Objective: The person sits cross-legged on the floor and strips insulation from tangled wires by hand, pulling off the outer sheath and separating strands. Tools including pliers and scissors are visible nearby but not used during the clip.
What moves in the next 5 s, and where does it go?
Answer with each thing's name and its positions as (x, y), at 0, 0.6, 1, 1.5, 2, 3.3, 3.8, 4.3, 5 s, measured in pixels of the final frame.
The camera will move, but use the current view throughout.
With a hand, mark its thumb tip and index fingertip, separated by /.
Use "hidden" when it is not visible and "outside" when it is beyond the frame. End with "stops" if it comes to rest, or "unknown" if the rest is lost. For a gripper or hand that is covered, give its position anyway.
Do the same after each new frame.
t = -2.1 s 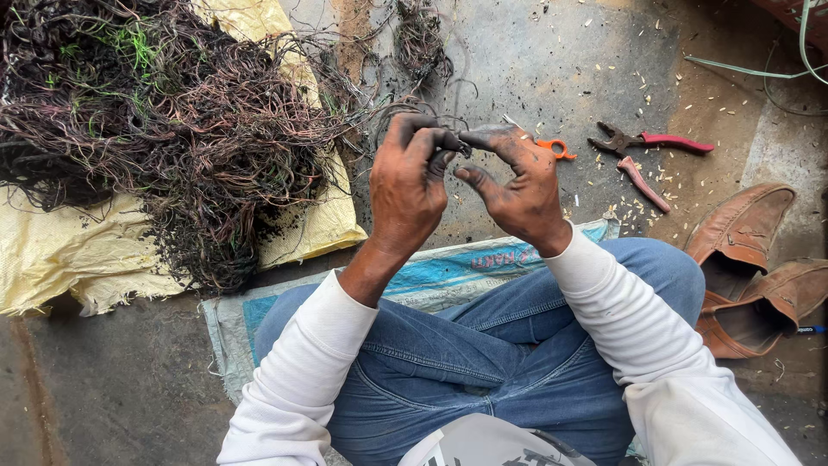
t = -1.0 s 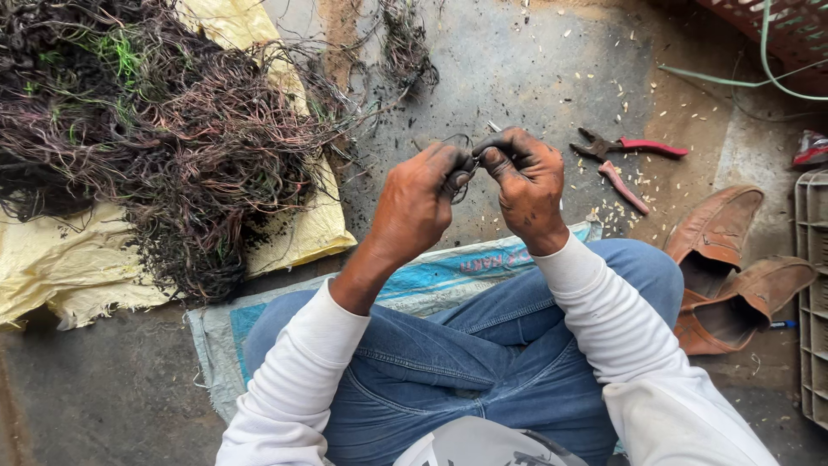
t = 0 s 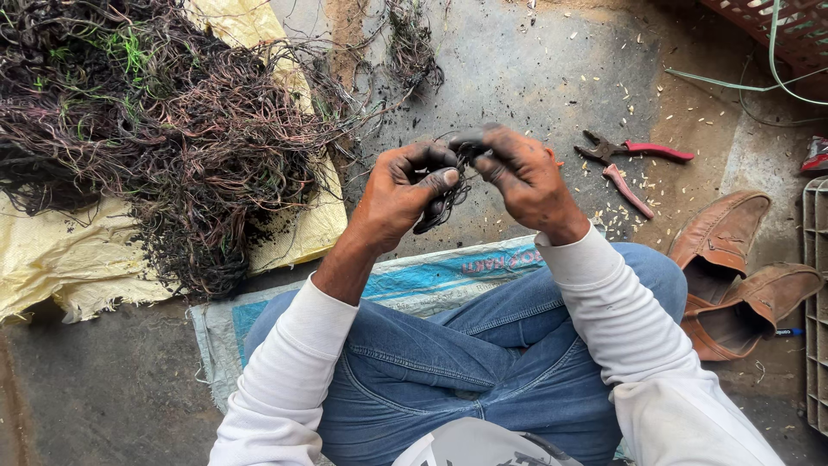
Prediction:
small tangled bundle of dark wires: (450, 181) (453, 197) (458, 180) (455, 169) (457, 169) (446, 182) (434, 208) (454, 182) (457, 187)
left hand: (454, 174)/(456, 168) (462, 187)/(470, 182) (456, 183)/(462, 176) (449, 169)/(444, 162) (457, 164)/(453, 150) (444, 155)/(446, 151) (389, 157)/(399, 156) (438, 188)/(439, 153) (451, 178)/(457, 165)
right hand: (476, 164)/(461, 144) (494, 148)/(495, 145) (482, 156)/(490, 144) (480, 161)/(489, 145) (471, 164)/(479, 151) (461, 175)/(475, 168) (456, 216)/(462, 204) (466, 175)/(473, 168) (471, 152)/(479, 156)

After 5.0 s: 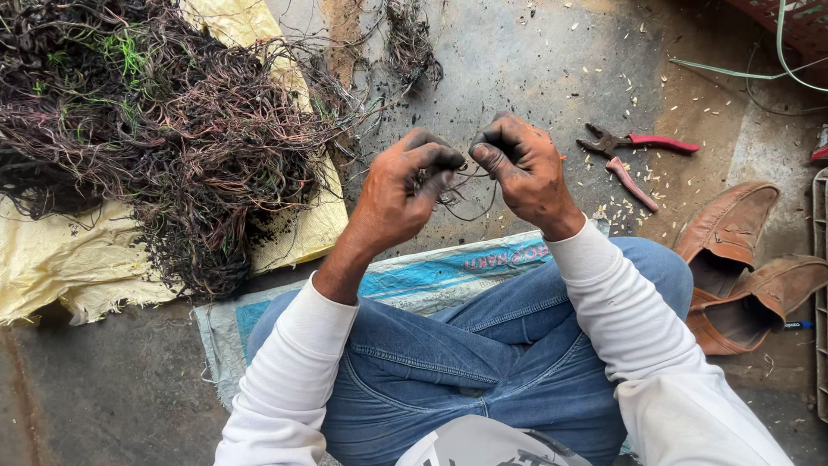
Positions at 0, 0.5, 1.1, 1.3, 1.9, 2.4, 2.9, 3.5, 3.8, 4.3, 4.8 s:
small tangled bundle of dark wires: (459, 184) (452, 187) (447, 199) (442, 193) (449, 173) (446, 170) (450, 168) (452, 170) (457, 159) (454, 162) (451, 150)
left hand: (453, 175)/(459, 162) (444, 160)/(446, 150) (434, 148)/(440, 149) (413, 129)/(422, 137) (436, 152)/(439, 115) (458, 175)/(456, 159) (449, 174)/(444, 162) (453, 178)/(453, 157) (447, 167)/(450, 145) (456, 178)/(454, 146) (438, 149)/(438, 149)
right hand: (473, 149)/(481, 152) (468, 155)/(477, 157) (453, 173)/(455, 165) (457, 178)/(457, 168) (484, 166)/(474, 163) (491, 148)/(492, 148) (488, 145)/(487, 148) (480, 130)/(488, 129) (468, 154)/(474, 141) (468, 155)/(475, 150) (446, 182)/(458, 175)

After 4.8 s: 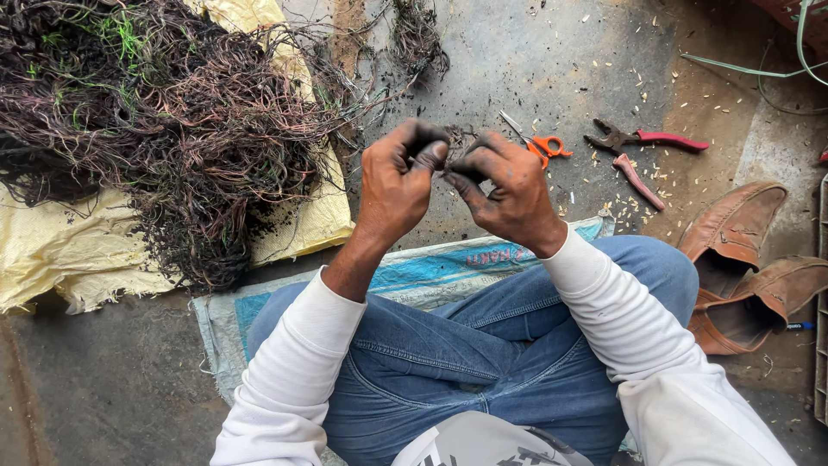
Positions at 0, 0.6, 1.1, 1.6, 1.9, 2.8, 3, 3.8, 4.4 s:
small tangled bundle of dark wires: (455, 146) (453, 140) (453, 144) (451, 149) (458, 149) (463, 189) (471, 184) (463, 157) (457, 146)
left hand: (441, 145)/(441, 145) (440, 134)/(438, 138) (450, 148)/(445, 148) (421, 135)/(421, 138) (443, 143)/(439, 143) (452, 159)/(445, 157) (435, 139)/(434, 152) (450, 166)/(445, 158) (446, 160)/(449, 152)
right hand: (449, 180)/(462, 172) (460, 159)/(466, 145) (465, 162)/(462, 150) (482, 145)/(484, 142) (461, 164)/(475, 143) (470, 169)/(476, 160) (522, 150)/(525, 145) (463, 165)/(472, 152) (456, 163)/(464, 147)

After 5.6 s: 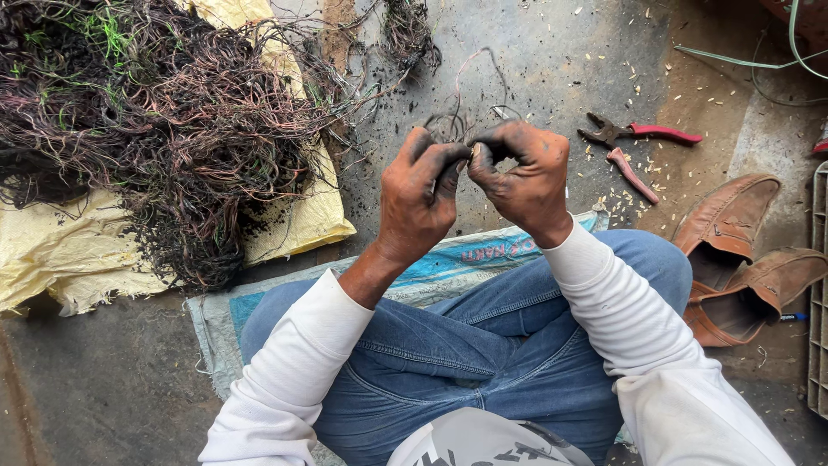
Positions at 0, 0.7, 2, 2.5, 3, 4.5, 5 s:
small tangled bundle of dark wires: (462, 133) (452, 148) (470, 161) (465, 138) (459, 138) (466, 133) (465, 135)
left hand: (461, 162)/(463, 150) (442, 148)/(447, 147) (447, 160)/(458, 160) (455, 165)/(451, 172) (470, 164)/(473, 169) (472, 163)/(464, 158) (489, 169)/(464, 183)
right hand: (477, 145)/(479, 146) (603, 71)/(559, 88) (502, 142)/(489, 143) (472, 161)/(478, 149) (498, 143)/(480, 145) (484, 170)/(478, 155) (497, 135)/(496, 129)

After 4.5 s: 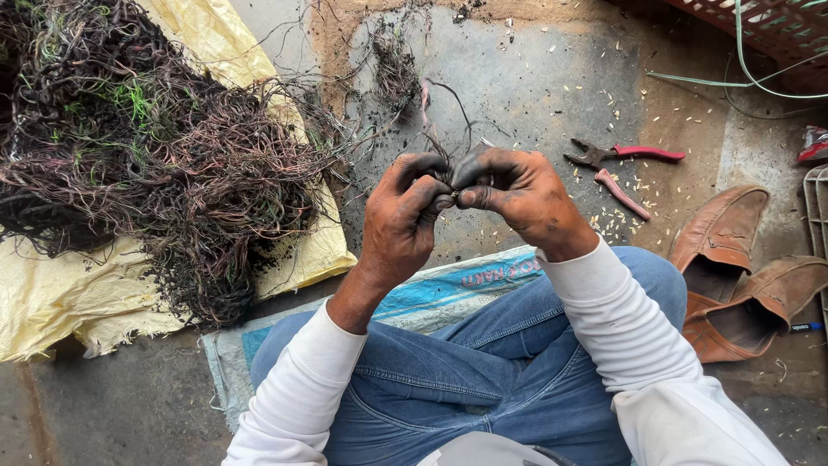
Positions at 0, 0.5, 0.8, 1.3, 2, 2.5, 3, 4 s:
small tangled bundle of dark wires: (445, 168) (446, 169) (447, 171) (464, 184) (471, 205) (451, 207) (451, 205) (426, 216)
left hand: (451, 196)/(444, 191) (470, 199)/(448, 214) (480, 209)/(461, 219) (484, 233)/(465, 238) (459, 210)/(453, 192) (433, 190)/(437, 183) (439, 192)/(434, 179) (370, 141)/(377, 143)
right hand: (465, 200)/(459, 187) (476, 167)/(475, 162) (477, 161)/(476, 164) (488, 142)/(486, 144) (468, 160)/(467, 156) (447, 197)/(451, 175) (453, 192)/(454, 176) (459, 198)/(458, 195)

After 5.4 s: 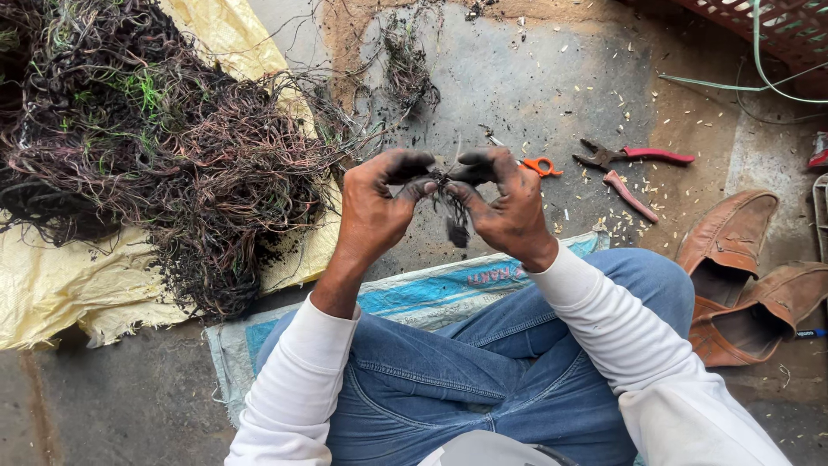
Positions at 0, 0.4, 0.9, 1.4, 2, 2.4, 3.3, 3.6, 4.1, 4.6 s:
small tangled bundle of dark wires: (450, 203) (455, 205) (445, 207) (440, 199) (438, 203) (440, 213) (444, 171) (445, 171) (437, 197) (437, 188)
left hand: (433, 181)/(431, 156) (448, 194)/(444, 162) (430, 167)/(436, 156) (428, 163)/(434, 156) (434, 176)/(426, 161) (437, 184)/(433, 168) (433, 176)/(430, 170) (437, 180)/(433, 161) (437, 179)/(439, 176) (426, 171)/(431, 172)
right hand: (453, 186)/(467, 159) (458, 181)/(468, 159) (455, 185)/(481, 177) (452, 184)/(474, 177) (450, 184)/(461, 167) (450, 186)/(448, 171) (449, 185)/(459, 177) (452, 187)/(459, 178) (437, 202)/(448, 190) (442, 194)/(448, 184)

